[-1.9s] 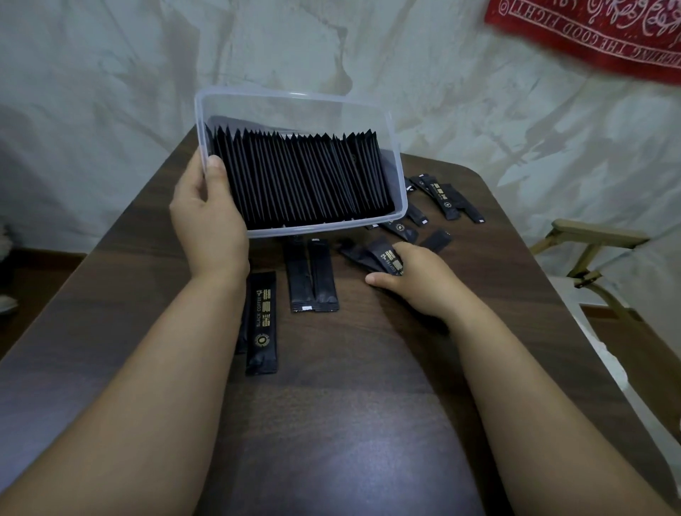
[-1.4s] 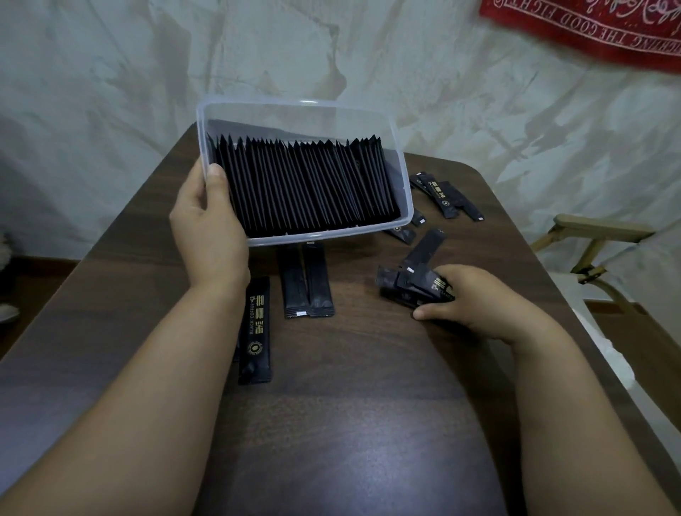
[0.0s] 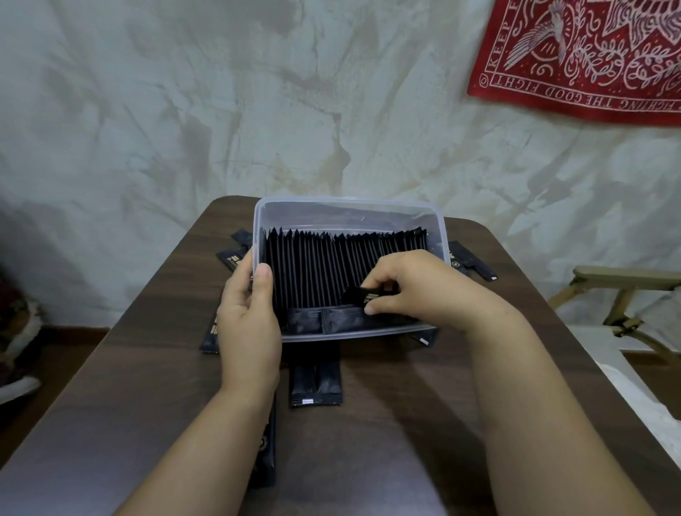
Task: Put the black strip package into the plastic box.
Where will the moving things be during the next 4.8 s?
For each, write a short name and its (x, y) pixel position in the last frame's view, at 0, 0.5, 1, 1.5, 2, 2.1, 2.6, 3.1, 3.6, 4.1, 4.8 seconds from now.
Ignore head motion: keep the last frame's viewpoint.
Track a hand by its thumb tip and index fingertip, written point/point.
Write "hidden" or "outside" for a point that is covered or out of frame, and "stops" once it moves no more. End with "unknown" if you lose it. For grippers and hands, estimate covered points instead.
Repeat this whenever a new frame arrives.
black strip package: (375, 296) (411, 222) (406, 214) (396, 223) (378, 239) (376, 251) (366, 266) (369, 271) hidden hidden hidden
black strip package: (367, 318) (368, 316) (368, 316) (367, 317) (369, 316) (369, 316) (369, 318) (369, 318) (374, 299) (397, 217) (383, 231)
black strip package: (311, 321) (308, 321) (309, 320) (311, 320) (311, 321) (311, 321) (312, 321) (312, 322) (340, 320) stops
right hand: (360, 307)/(356, 299) (418, 209)/(422, 217) (394, 223)/(405, 221) (386, 229)/(399, 231) (372, 250)/(380, 247) (367, 261)/(378, 253) (363, 271)/(379, 279) (364, 276)/(374, 274) (382, 304)/(384, 298) (386, 229)/(399, 235) (377, 245)/(390, 248)

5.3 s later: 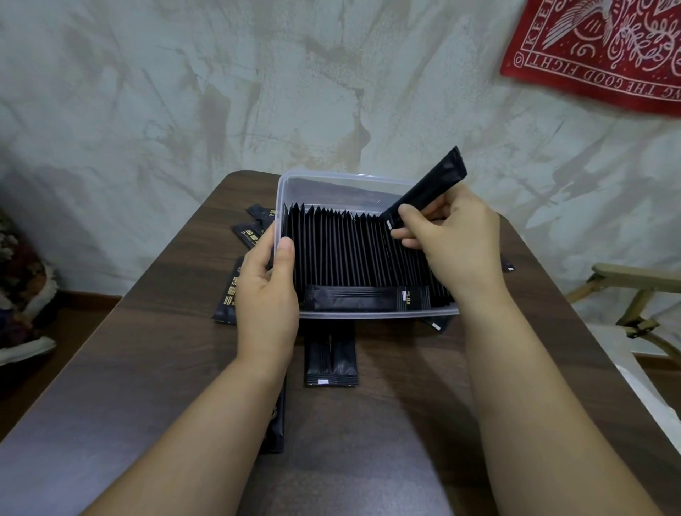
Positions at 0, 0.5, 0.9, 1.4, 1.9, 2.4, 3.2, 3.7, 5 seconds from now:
black strip package: (425, 189) (409, 202) (393, 240) (391, 249) hidden hidden hidden hidden hidden
black strip package: (358, 299) (357, 298) (359, 299) (359, 299) (359, 299) (369, 270) (429, 190) (402, 224) (387, 249)
right hand: (405, 202)/(415, 208) (396, 221)/(405, 226) (387, 263)/(402, 258) (388, 241)/(397, 246) (385, 250)/(390, 250) (387, 286)/(387, 285) (411, 209)/(422, 220) (388, 247)/(405, 244) (383, 240)/(380, 246)

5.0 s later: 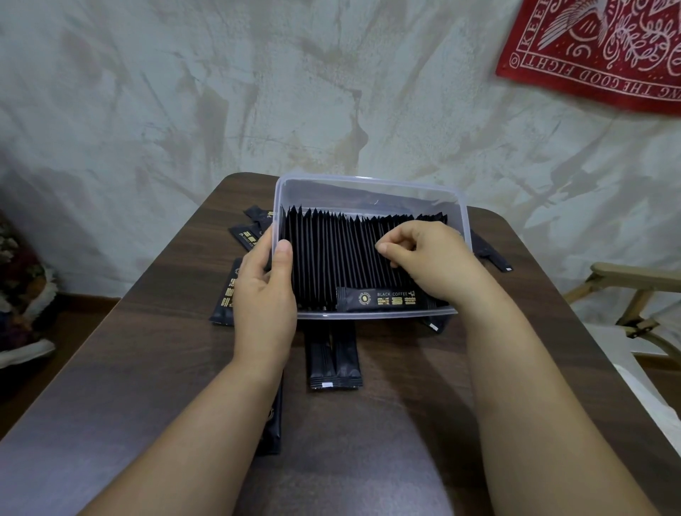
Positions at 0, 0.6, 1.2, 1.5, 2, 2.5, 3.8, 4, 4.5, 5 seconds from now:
black strip package: (386, 299) (394, 290) (435, 195) (415, 206) (400, 245) (398, 254) (396, 254) hidden hidden hidden
right hand: (379, 240)/(377, 247) (391, 294)/(393, 286) (427, 197)/(439, 197) (404, 213)/(418, 215) (391, 254)/(408, 252) (391, 251)/(403, 253) (388, 232)/(390, 238) (419, 255)/(417, 231) (386, 287)/(416, 238) (423, 265)/(410, 196)

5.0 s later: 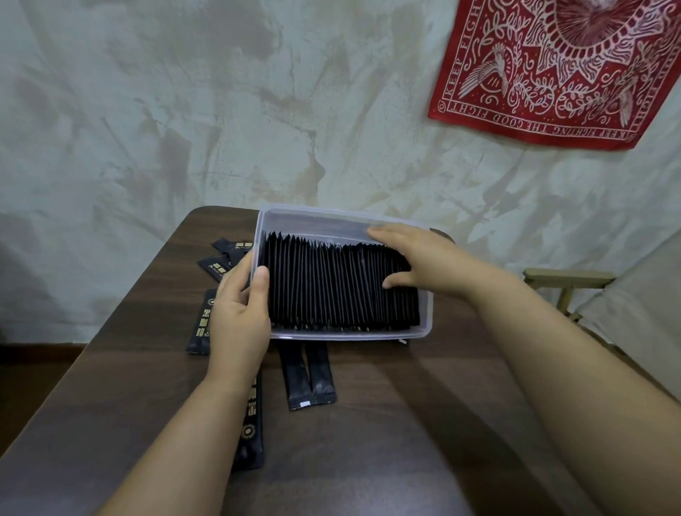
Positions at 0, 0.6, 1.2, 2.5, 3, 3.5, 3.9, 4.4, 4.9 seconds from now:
right hand: (380, 283)/(365, 224) (372, 298)/(356, 237) (362, 307)/(359, 234) (329, 298)/(332, 231) (354, 303)/(357, 237) (363, 303)/(371, 230) (395, 318)/(379, 235) (395, 323)/(384, 237) (393, 321)/(384, 240)

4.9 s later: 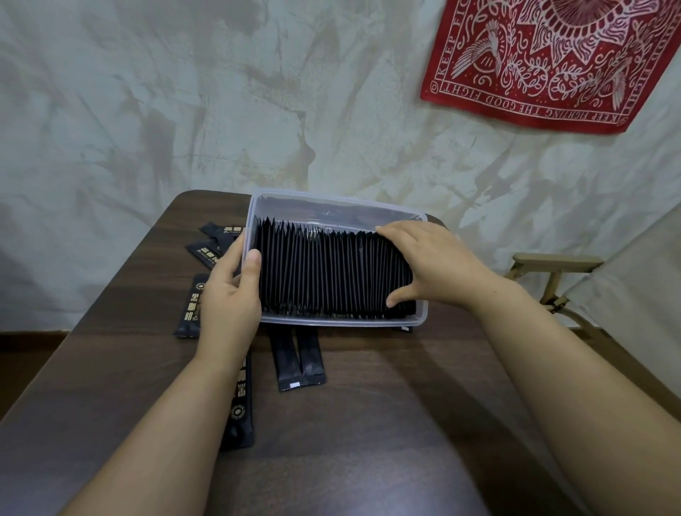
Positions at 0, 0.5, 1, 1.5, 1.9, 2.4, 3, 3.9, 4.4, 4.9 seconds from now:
clear plastic box: (335, 257) (269, 226) (245, 221) (248, 225) (291, 240) (301, 249) (306, 250) (307, 247) (317, 251) (317, 251)
black strip package: (242, 398) (242, 398) (242, 398) (276, 364) (323, 360) (350, 347) (354, 294) (360, 220) (377, 197) (374, 199)
black strip package: (286, 356) (286, 352) (286, 356) (279, 347) (325, 347) (352, 334) (321, 257) (340, 286) (349, 293) (350, 294)
black strip package: hidden hidden (214, 378) (253, 367) (294, 360) (318, 340) (291, 283) (285, 292) (292, 298) (293, 298)
left hand: (249, 249)/(253, 224) (172, 237)/(177, 223) (151, 234)/(167, 224) (155, 234)/(172, 219) (200, 242)/(204, 224) (206, 244)/(211, 225) (211, 245)/(213, 223) (215, 243)/(221, 219) (224, 246)/(227, 223) (225, 248)/(228, 224)
right hand: (382, 304)/(373, 222) (291, 374)/(289, 318) (251, 396)/(282, 317) (256, 379)/(271, 314) (292, 395)/(326, 322) (326, 366)/(335, 347) (305, 283)/(305, 261) (359, 221)/(363, 220) (377, 194)/(385, 201) (372, 201)/(379, 208)

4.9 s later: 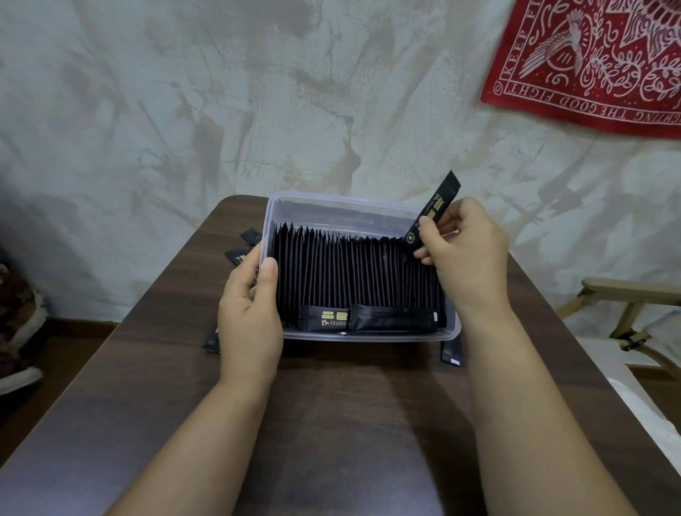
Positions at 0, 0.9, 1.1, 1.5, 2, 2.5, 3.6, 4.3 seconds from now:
black strip package: (431, 214) (405, 256) (405, 260) (401, 270) (401, 275) hidden hidden hidden
black strip package: (395, 319) (396, 319) (396, 318) (397, 318) (400, 319) (401, 319) (415, 212) (386, 254)
black strip package: (331, 319) (332, 319) (331, 318) (331, 319) (333, 319) (333, 319) (349, 322) (349, 324)
left hand: (263, 259)/(268, 234) (263, 259)/(267, 234) (263, 260)/(270, 234) (263, 259)/(272, 234) (263, 260)/(270, 236) (263, 259)/(269, 234) (273, 261)/(278, 236) (273, 261)/(282, 233)
right hand: (426, 215)/(434, 224) (396, 247)/(407, 264) (400, 247)/(411, 266) (393, 265)/(408, 260) (392, 282)/(399, 283) (391, 297)/(404, 290) (403, 215)/(419, 232) (374, 270)/(394, 273)

